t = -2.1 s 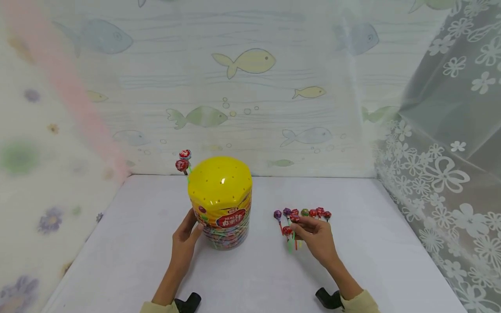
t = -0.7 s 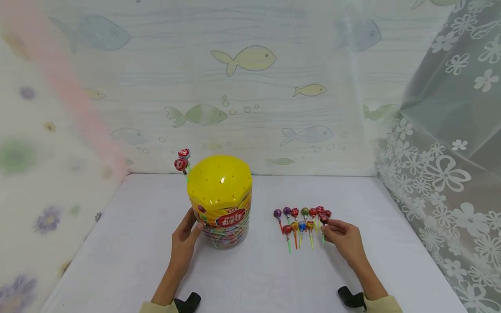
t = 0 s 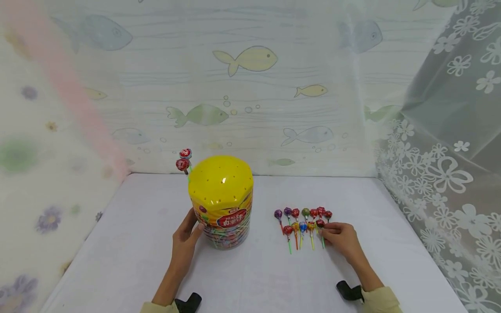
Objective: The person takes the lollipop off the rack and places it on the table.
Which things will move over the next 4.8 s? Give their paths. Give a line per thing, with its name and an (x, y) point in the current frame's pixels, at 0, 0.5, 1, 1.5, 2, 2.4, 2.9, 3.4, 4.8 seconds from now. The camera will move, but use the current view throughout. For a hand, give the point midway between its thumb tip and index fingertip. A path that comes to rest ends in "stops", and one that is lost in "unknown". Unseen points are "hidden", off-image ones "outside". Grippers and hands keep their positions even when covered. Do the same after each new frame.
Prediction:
right hand: (320, 229) (321, 230) (294, 230) (249, 227) (219, 205) (206, 172) (204, 156) (196, 156) (189, 158)

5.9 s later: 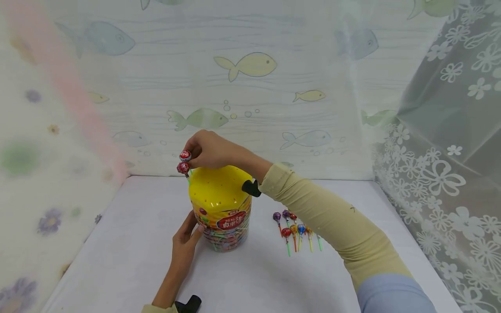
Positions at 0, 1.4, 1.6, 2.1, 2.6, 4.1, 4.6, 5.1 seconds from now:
blue and red lollipop with green stick: (186, 156) (228, 128) (240, 136) (272, 163) (297, 197) (324, 226) stops
right hand: (184, 164) (225, 138) (236, 146) (267, 171) (294, 202) (322, 232) stops

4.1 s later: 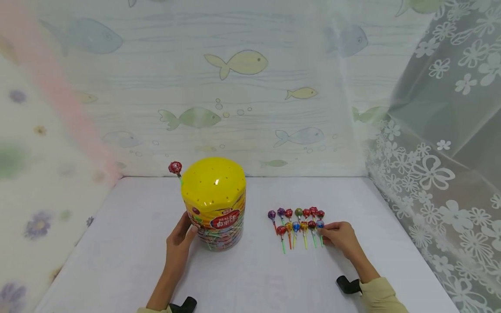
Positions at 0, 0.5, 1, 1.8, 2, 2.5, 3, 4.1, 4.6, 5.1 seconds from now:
red lollipop with green stick: (175, 168) (175, 168) (175, 168) (175, 168) (175, 168) (175, 168) (175, 168) (177, 168) (178, 158) (185, 148)
right hand: (318, 230) (318, 231) (320, 233) (278, 225) (255, 226) (204, 202) (186, 165) (175, 175) (177, 166) (184, 158)

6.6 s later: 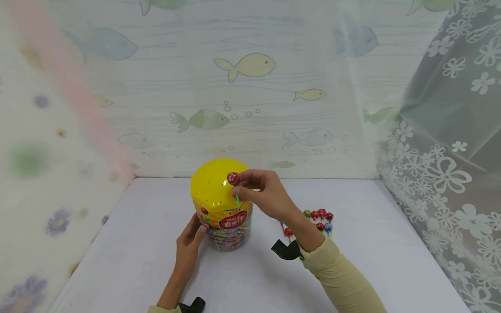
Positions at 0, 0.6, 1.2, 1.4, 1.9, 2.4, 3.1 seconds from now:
red lollipop with green stick: (233, 179) (271, 206) (299, 223) (309, 226) (333, 228) (341, 231) hidden
right hand: (233, 188) (269, 213) (296, 229) (307, 231) (330, 233) (338, 236) unknown

